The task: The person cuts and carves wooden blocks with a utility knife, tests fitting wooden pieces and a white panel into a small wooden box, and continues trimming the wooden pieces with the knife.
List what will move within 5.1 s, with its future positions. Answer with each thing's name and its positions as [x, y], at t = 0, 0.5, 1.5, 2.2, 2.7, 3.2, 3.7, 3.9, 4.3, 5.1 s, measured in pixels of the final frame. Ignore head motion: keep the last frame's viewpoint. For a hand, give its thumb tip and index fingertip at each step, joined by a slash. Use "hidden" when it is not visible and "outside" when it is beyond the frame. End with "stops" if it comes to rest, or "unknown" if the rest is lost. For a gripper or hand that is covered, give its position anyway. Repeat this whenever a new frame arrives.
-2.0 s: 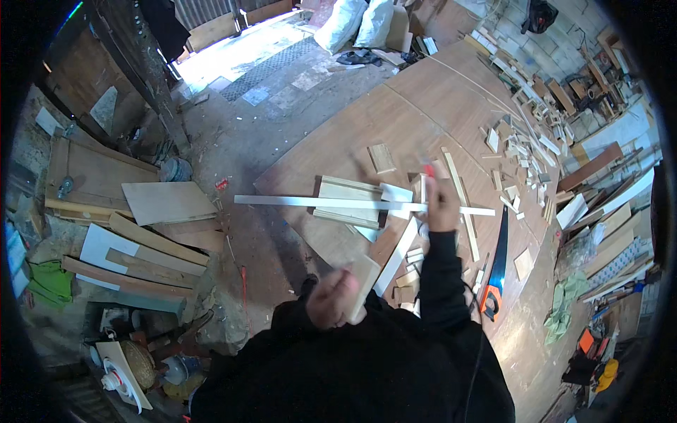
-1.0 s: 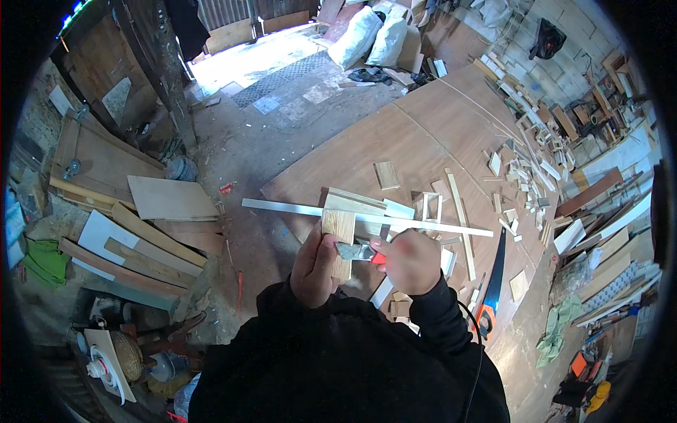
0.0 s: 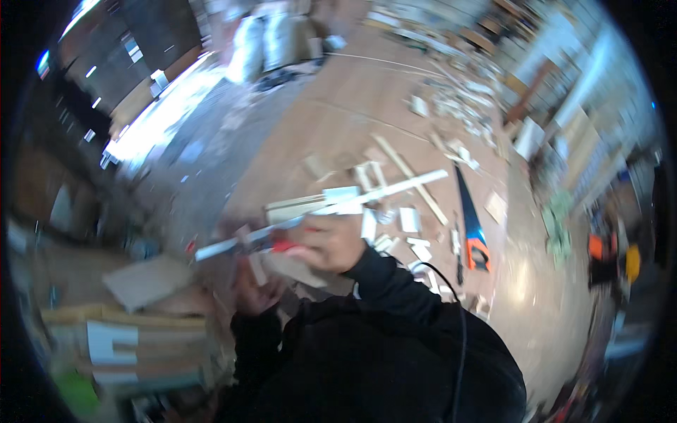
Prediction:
red utility knife: [277, 243] [359, 243] [302, 296] [338, 246] [311, 259] [378, 124] [303, 236] [303, 239] [346, 117] [301, 222]
small wooden panel with one white face: [252, 255] [285, 270] [268, 301] [267, 271] [276, 270] [267, 261] [265, 253] [269, 257] [358, 298] [270, 241]
left hand: [240, 267]/[257, 267] [258, 271]/[286, 292] [257, 295]/[278, 290] [252, 266]/[274, 253] [261, 268]/[287, 249] [249, 261]/[268, 246] [244, 250]/[266, 230] [251, 255]/[276, 235] [333, 278]/[329, 269] [254, 241]/[273, 224]
right hand: [292, 254]/[283, 235] [359, 256]/[363, 227] [307, 310]/[298, 281] [340, 254]/[331, 228] [319, 273]/[300, 243] [379, 137]/[375, 125] [309, 251]/[293, 219] [309, 253]/[292, 221] [347, 134]/[351, 125] [305, 238]/[290, 203]

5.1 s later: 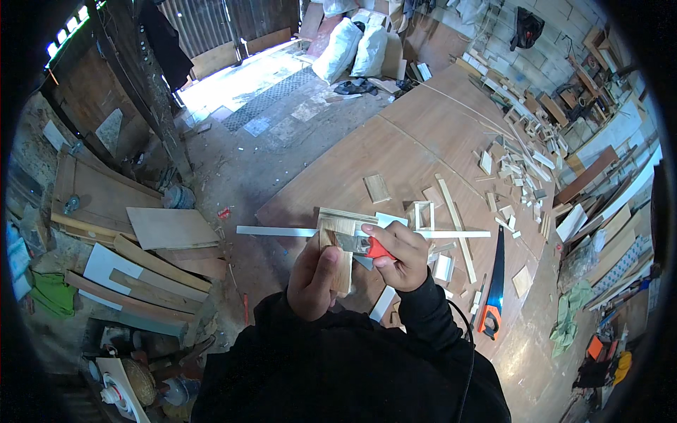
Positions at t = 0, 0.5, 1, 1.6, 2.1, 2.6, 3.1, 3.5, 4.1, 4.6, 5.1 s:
red utility knife: [371, 246] [330, 203] [423, 207] [349, 261] [336, 286] [341, 288] [386, 254] [361, 262] [362, 269] [374, 251] [356, 266]
small wooden panel with one white face: [337, 253] [307, 222] [296, 233] [321, 280] [304, 270] [310, 279] [312, 261] [323, 258] [333, 254] [310, 232] [319, 237]
left hand: [324, 248]/[344, 237] [297, 226]/[315, 215] [285, 234]/[301, 222] [302, 253]/[344, 261] [286, 257]/[315, 272] [293, 265]/[319, 278] [300, 251]/[323, 253] [308, 253]/[338, 249] [311, 251]/[339, 265] [290, 226]/[314, 253] [299, 230]/[326, 262]
right hand: [369, 262]/[368, 225] [344, 206]/[347, 188] [399, 223]/[402, 199] [357, 267]/[349, 253] [336, 304]/[340, 272] [338, 304]/[348, 275] [376, 263]/[380, 243] [359, 276]/[363, 252] [362, 278]/[369, 253] [372, 257]/[373, 240] [358, 282]/[361, 255]

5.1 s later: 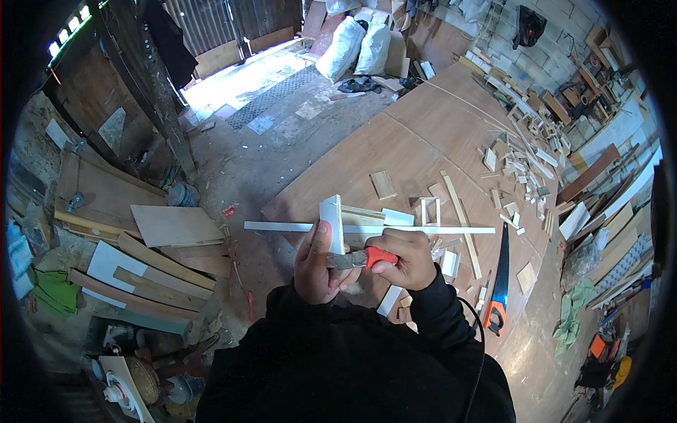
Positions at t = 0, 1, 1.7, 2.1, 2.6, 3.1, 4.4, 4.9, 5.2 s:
red utility knife: [368, 257] [389, 235] [349, 281] [349, 287] [373, 271] [360, 279] [360, 264] [326, 290] [316, 293]
small wooden panel with one white face: [332, 227] [340, 260] [311, 269] [297, 254] [326, 278] [317, 287] [313, 290] [283, 286] [284, 291]
left hand: [312, 221]/[339, 253] [338, 254]/[347, 254] [306, 261]/[323, 261] [294, 260]/[311, 251] [325, 287]/[340, 272] [320, 265]/[330, 286] [313, 284]/[329, 292] [273, 263]/[296, 263] [273, 270]/[292, 267]
right hand: [371, 272]/[373, 246] [367, 251]/[370, 241] [343, 290]/[348, 275] [330, 298]/[337, 279] [357, 285]/[361, 273] [355, 295]/[366, 274] [357, 273]/[371, 261] [320, 301]/[333, 277] [312, 306]/[326, 280]

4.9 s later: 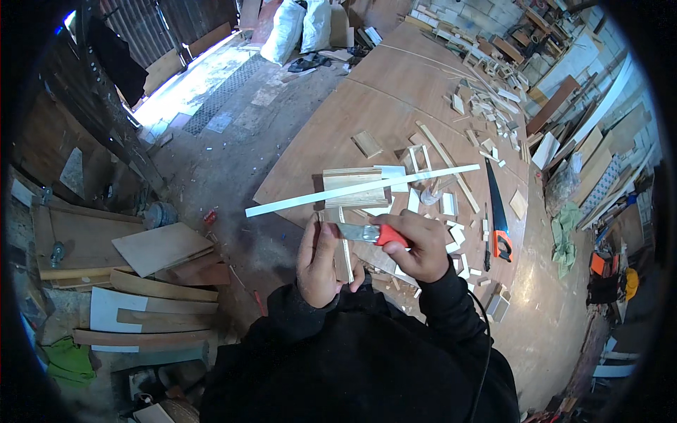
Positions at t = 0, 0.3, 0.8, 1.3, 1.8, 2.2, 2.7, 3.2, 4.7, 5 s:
red utility knife: [381, 235] [373, 240] [408, 171] [409, 226] [501, 282] [531, 304] [522, 294] [507, 299] stops
small wooden panel with one white face: [337, 244] [340, 250] [380, 289] [371, 251] [461, 282] [510, 302] [505, 292] [493, 298] stops
left hand: [321, 223]/[343, 217] [322, 230]/[341, 221] [390, 283]/[395, 267] [369, 240]/[368, 236] [445, 278]/[446, 285] [501, 298]/[496, 302] [500, 286]/[497, 285] [489, 291]/[486, 290] stops
right hand: [380, 246]/[381, 221] [376, 254]/[376, 226] [412, 175]/[408, 173] [387, 241]/[386, 229] [482, 284]/[478, 276] [521, 308]/[520, 301] [514, 296]/[512, 297] [501, 301]/[499, 302] stops

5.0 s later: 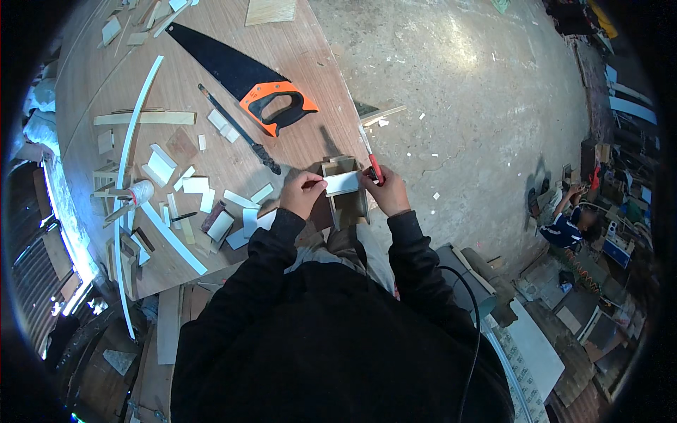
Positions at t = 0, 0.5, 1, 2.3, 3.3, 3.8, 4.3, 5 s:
red utility knife: [373, 165] [379, 163] [380, 164] [383, 293] [300, 394] [171, 413] [127, 384] [92, 378]
small wooden panel with one white face: [342, 183] [345, 181] [343, 181] [312, 322] [273, 406] [146, 406] [117, 396] [113, 388]
left hand: [325, 184]/[320, 182] [323, 183]/[321, 181] [318, 184]/[319, 182] [298, 331]/[334, 328] [266, 407]/[289, 405] [149, 411]/[157, 406] [121, 400]/[122, 397] [118, 396]/[113, 383]
right hand: [363, 178]/[368, 175] [370, 174]/[370, 172] [366, 176]/[369, 170] [368, 317]/[370, 286] [299, 404]/[303, 384] outside/[164, 387] [133, 397]/[124, 371] [97, 395]/[94, 360]

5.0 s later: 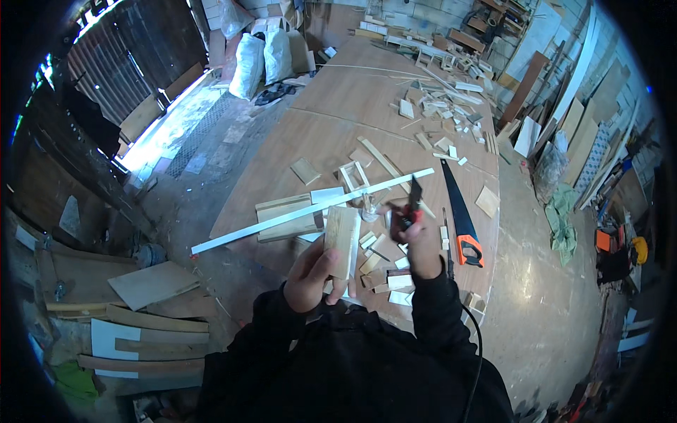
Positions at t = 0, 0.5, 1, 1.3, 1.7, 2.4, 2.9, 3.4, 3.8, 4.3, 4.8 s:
red utility knife: [410, 211] [392, 225] [402, 253] [405, 254] [385, 235] [394, 245] [389, 242] [398, 229] [404, 219] [382, 242] [368, 220]
small wooden panel with one white face: [341, 241] [362, 266] [383, 261] [387, 261] [371, 247] [362, 264] [372, 262] [405, 283] [348, 266] [362, 261] [347, 243]
left hand: [324, 249]/[352, 241] [362, 261]/[367, 247] [364, 252]/[385, 242] [366, 251]/[393, 244] [357, 245]/[380, 241] [349, 257]/[361, 240] [363, 258]/[379, 241] [391, 300]/[396, 292] [336, 260]/[340, 235] [349, 253]/[362, 237] [337, 240]/[347, 221]
right hand: [410, 217]/[386, 214] [377, 244]/[378, 245] [407, 263]/[399, 248] [408, 270]/[402, 247] [382, 247]/[387, 229] [396, 254]/[385, 241] [388, 261]/[390, 234] [403, 131]/[398, 144] [413, 225]/[392, 222] [382, 259]/[381, 233] [363, 236]/[372, 213]

